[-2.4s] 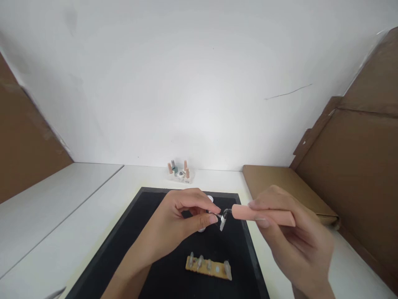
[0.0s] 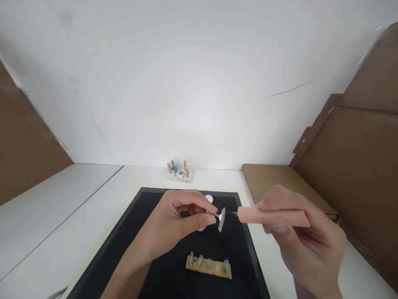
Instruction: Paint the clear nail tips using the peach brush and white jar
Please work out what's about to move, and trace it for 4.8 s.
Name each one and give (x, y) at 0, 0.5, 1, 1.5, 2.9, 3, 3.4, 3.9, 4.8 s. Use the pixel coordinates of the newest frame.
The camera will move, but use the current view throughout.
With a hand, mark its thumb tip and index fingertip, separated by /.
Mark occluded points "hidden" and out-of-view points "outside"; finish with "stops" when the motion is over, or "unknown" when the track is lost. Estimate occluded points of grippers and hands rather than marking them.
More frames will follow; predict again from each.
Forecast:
peach-handled brush: (270, 217) (264, 230) (264, 215) (272, 221) (259, 215) (261, 216) (264, 215) (256, 216) (264, 218)
clear nail tip on metal holder: (221, 219) (222, 217) (221, 220) (220, 220) (219, 204) (220, 204) (218, 202) (220, 199) (216, 204)
left hand: (216, 217)/(219, 217) (216, 216)/(218, 217) (215, 217)/(217, 218) (215, 218)/(217, 218) (219, 205)/(221, 214) (219, 204)/(221, 214) (218, 204)/(219, 211) (219, 203)/(220, 208) (217, 207)/(216, 213)
right hand: (261, 219)/(257, 214) (260, 234)/(253, 226) (254, 220)/(252, 216) (270, 222)/(258, 216) (252, 217)/(250, 218) (252, 214)/(250, 218) (259, 224)/(256, 210) (248, 218)/(245, 216) (263, 222)/(255, 213)

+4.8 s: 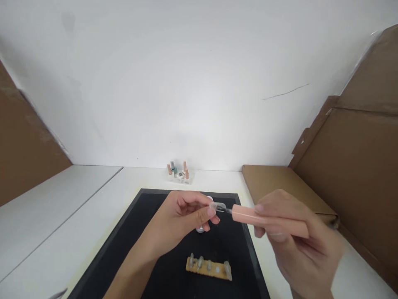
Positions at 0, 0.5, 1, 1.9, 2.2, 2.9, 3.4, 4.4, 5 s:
peach-handled brush: (266, 220) (263, 218) (278, 218) (276, 216) (265, 227) (274, 219) (263, 212) (266, 214) (264, 218)
clear nail tip on metal holder: (218, 206) (219, 210) (216, 215) (218, 223) (222, 220) (216, 216) (218, 216) (216, 211) (215, 208)
left hand: (219, 209)/(217, 215) (220, 208)/(223, 216) (217, 213)/(221, 217) (217, 217)/(220, 221) (220, 216)/(222, 219) (219, 212)/(219, 216) (222, 215)/(223, 219) (219, 211)/(218, 219) (218, 209)/(217, 216)
right hand: (265, 224)/(257, 215) (255, 216)/(253, 222) (274, 215)/(269, 220) (275, 217)/(267, 216) (266, 230)/(254, 226) (272, 219)/(261, 214) (257, 209)/(253, 213) (256, 213)/(255, 215) (258, 223)/(255, 216)

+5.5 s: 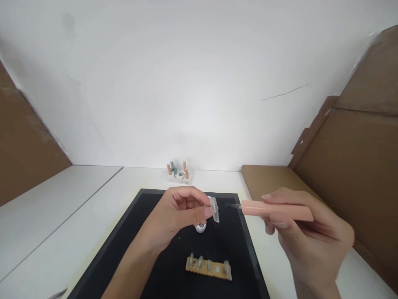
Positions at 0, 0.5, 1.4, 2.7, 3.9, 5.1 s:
peach-handled brush: (274, 210) (269, 220) (263, 227) (264, 218) (264, 214) (270, 207)
clear nail tip on metal holder: (215, 209) (221, 205) (224, 201) (221, 203) (220, 211) (221, 217)
left hand: (216, 210)/(213, 209) (219, 208)/(219, 205) (223, 204)/(218, 202) (221, 204)/(215, 200) (220, 208)/(217, 204) (217, 212)/(217, 214)
right hand: (264, 211)/(265, 204) (258, 219)/(259, 211) (251, 214)/(253, 229) (260, 221)/(255, 213) (256, 204)/(255, 215) (265, 199)/(261, 209)

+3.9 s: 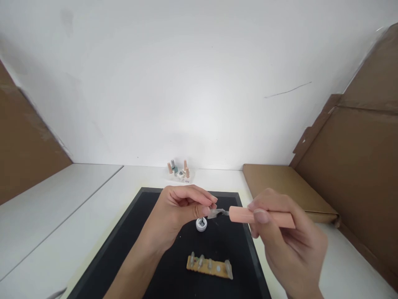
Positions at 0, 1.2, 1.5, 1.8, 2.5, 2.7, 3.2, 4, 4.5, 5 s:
peach-handled brush: (259, 217) (266, 209) (257, 222) (257, 216) (259, 224) (257, 217) (270, 217) (268, 215) (265, 210) (252, 224)
clear nail tip on metal holder: (215, 213) (215, 218) (219, 212) (219, 216) (218, 213) (218, 217) (215, 212) (214, 210) (215, 211) (217, 200)
left hand: (215, 209)/(212, 205) (213, 212)/(211, 215) (214, 206)/(216, 208) (213, 209)/(216, 214) (213, 208)/(215, 212) (212, 209)/(215, 215) (211, 206)/(209, 209) (210, 207)/(206, 209) (210, 207)/(208, 210) (211, 200)/(211, 203)
right hand: (251, 206)/(250, 218) (260, 201)/(257, 211) (250, 216)/(248, 224) (250, 211)/(249, 218) (253, 220)/(249, 223) (248, 210)/(247, 216) (264, 213)/(258, 213) (260, 211)/(256, 209) (257, 207)/(256, 207) (245, 226)/(239, 224)

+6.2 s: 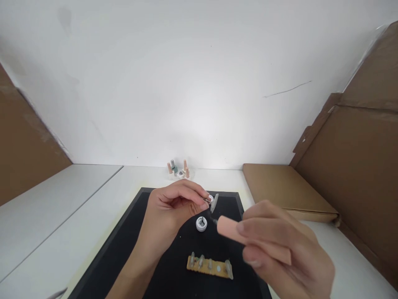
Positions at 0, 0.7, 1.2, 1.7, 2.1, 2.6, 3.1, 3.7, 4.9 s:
peach-handled brush: (251, 239) (253, 232) (252, 246) (264, 228) (261, 225) (250, 234) (261, 242) (250, 241) (229, 260)
clear nail tip on metal holder: (214, 203) (214, 204) (213, 203) (212, 204) (210, 205) (210, 208) (209, 210) (209, 208) (205, 202)
left hand: (208, 203)/(206, 206) (207, 204)/(205, 207) (207, 203)/(205, 205) (206, 202)/(202, 206) (204, 203)/(200, 207) (202, 206)/(200, 209) (202, 207)/(200, 213) (203, 205)/(199, 211) (207, 203)/(192, 207)
right hand: (247, 246)/(235, 237) (251, 239)/(240, 229) (247, 250)/(235, 237) (258, 235)/(248, 226) (255, 231)/(247, 222) (249, 239)/(239, 233) (257, 246)/(245, 236) (251, 249)/(238, 239) (236, 267)/(222, 245)

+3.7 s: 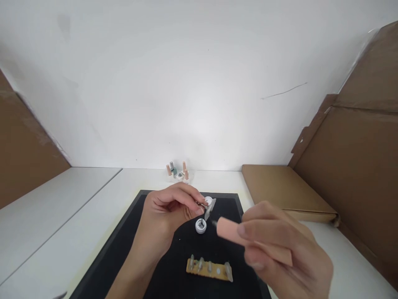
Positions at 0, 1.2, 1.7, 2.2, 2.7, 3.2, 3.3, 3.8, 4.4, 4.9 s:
peach-handled brush: (251, 240) (231, 258) (243, 242) (256, 225) (266, 212) (250, 207) (250, 204) (250, 206) (251, 206) (254, 211)
clear nail tip on metal holder: (210, 209) (206, 203) (209, 200) (210, 201) (212, 199) (220, 210) (222, 208) (221, 211) (224, 214) (224, 213)
left hand: (204, 206)/(200, 212) (207, 204)/(194, 208) (209, 200)/(195, 205) (212, 201)/(197, 202) (217, 198)/(215, 207) (229, 204)/(226, 218) (228, 203)/(226, 217) (222, 203)/(223, 215) (219, 207)/(224, 221) (215, 204)/(223, 220)
right hand: (251, 247)/(239, 238) (237, 265)/(223, 244) (234, 259)/(219, 234) unknown

